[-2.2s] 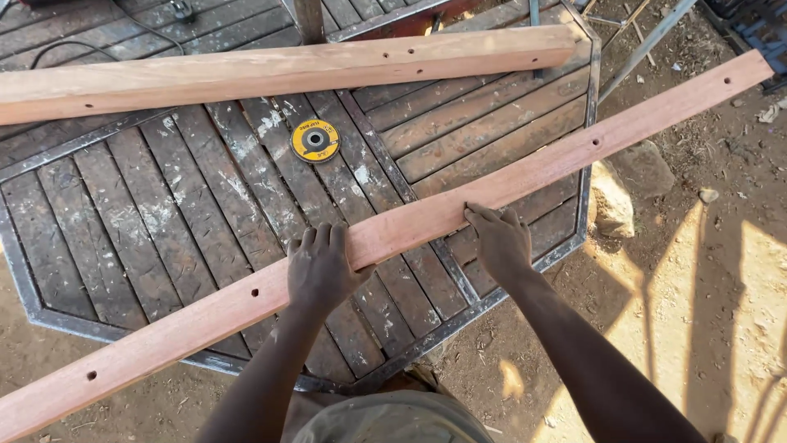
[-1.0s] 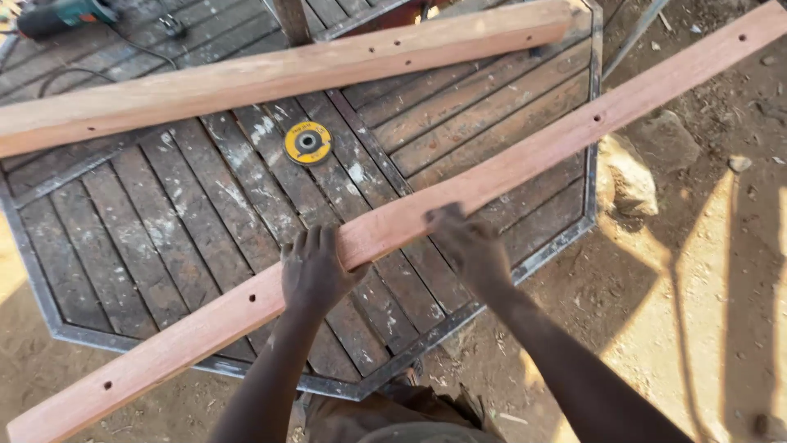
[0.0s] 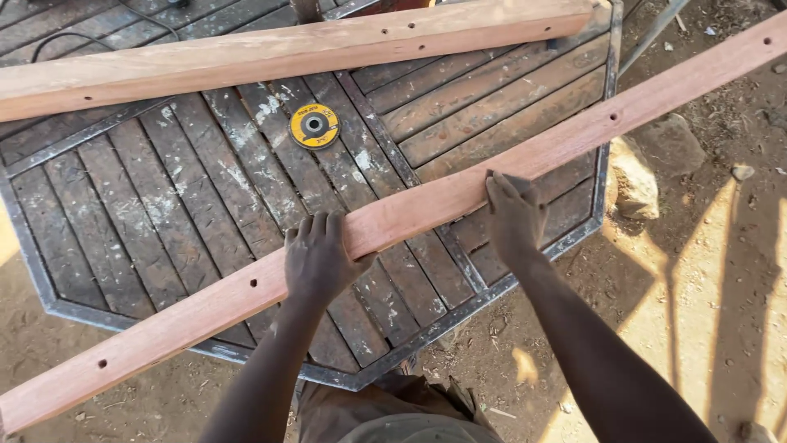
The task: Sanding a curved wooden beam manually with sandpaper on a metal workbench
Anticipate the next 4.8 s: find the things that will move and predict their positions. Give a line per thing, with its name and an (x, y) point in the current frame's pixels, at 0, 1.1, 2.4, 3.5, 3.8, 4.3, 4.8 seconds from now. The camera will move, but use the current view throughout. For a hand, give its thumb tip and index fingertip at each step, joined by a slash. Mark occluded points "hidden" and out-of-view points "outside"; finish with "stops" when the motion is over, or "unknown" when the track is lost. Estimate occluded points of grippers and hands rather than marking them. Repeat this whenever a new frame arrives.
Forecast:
curved wooden beam: (437, 202) (435, 197) (440, 197) (423, 198) (403, 180) (406, 160) (398, 172)
dark sandpaper piece: (509, 186) (391, 209) (428, 202) (530, 123) (474, 136) (439, 130) (454, 151)
left hand: (367, 260)/(339, 218) (367, 258)/(339, 214) (368, 258)/(339, 215) (374, 248)/(338, 209) (353, 209)/(325, 183) (328, 219)/(305, 165) (269, 254)/(251, 215)
right hand: (486, 210)/(476, 184) (399, 240)/(383, 223) (422, 229)/(412, 205) (515, 134)/(515, 120) (466, 142)/(463, 125) (438, 139)/(433, 124) (446, 153)/(445, 151)

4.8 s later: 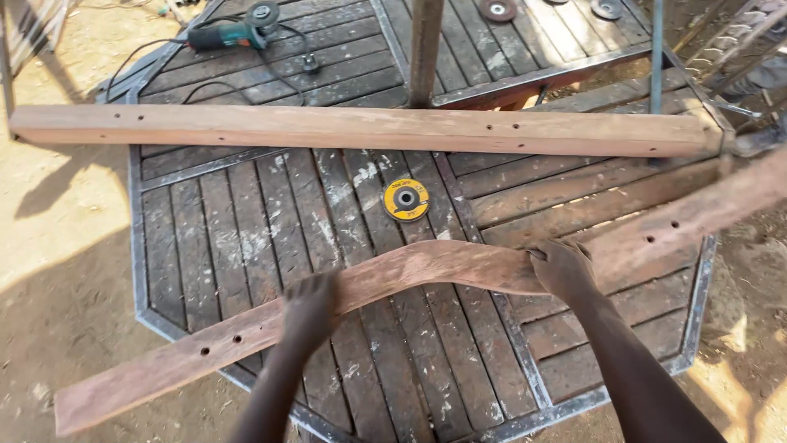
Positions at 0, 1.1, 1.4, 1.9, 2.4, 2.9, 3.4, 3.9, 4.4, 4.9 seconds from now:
curved wooden beam: (482, 266) (606, 302) (608, 308) (560, 309) (535, 310) (553, 313) (576, 303) (573, 302) (588, 309) (573, 304)
dark sandpaper piece: (541, 256) (516, 296) (511, 301) (505, 302) (299, 323) (511, 276) (436, 307) (376, 325) (291, 366) (366, 304)
left hand: (342, 316)/(336, 276) (396, 362)/(379, 329) (279, 373)/(270, 371) (254, 373)/(246, 378) (236, 318)/(235, 329) (224, 309)/(221, 326) stops
right hand: (533, 256)/(531, 253) (506, 308)/(520, 292) (503, 309)/(511, 283) (492, 308)/(503, 287) (282, 348)/(281, 320) (482, 285)/(488, 265) (415, 321)/(418, 294) (375, 347)/(374, 323) (303, 389)/(283, 366) (362, 305)/(365, 286)

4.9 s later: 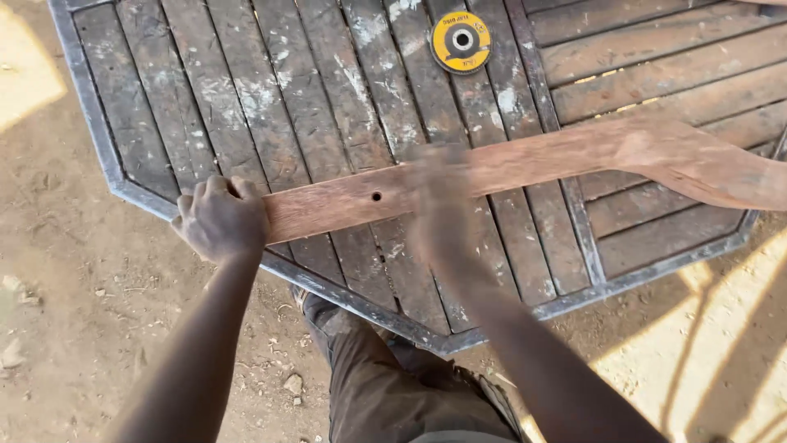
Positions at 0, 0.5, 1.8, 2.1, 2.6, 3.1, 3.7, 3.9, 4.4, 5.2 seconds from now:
curved wooden beam: (695, 164) (691, 157) (674, 164) (683, 169) (686, 169) (690, 175) (684, 192) (683, 197) (675, 197) (688, 192)
dark sandpaper piece: (439, 162) (584, 142) (555, 151) (345, 196) (454, 180) (498, 185) (507, 190) (508, 189) (517, 184) (502, 181)
left hand: (234, 183)/(227, 194) (231, 183)/(226, 194) (228, 176)/(223, 187) (227, 176)/(224, 186) (230, 174)/(226, 188) (229, 184)/(225, 193) (180, 238)/(182, 236) (207, 266)/(193, 255) (191, 222)/(181, 238) (180, 214)/(175, 211)
right hand: (432, 164)/(439, 139) (561, 151)/(568, 140) (509, 163)/(532, 134) (342, 250)/(327, 201) (443, 219)/(431, 186) (499, 215)/(484, 185) (497, 212)/(508, 168) (507, 213)/(513, 167) (509, 197)/(513, 166) (508, 208)/(507, 167)

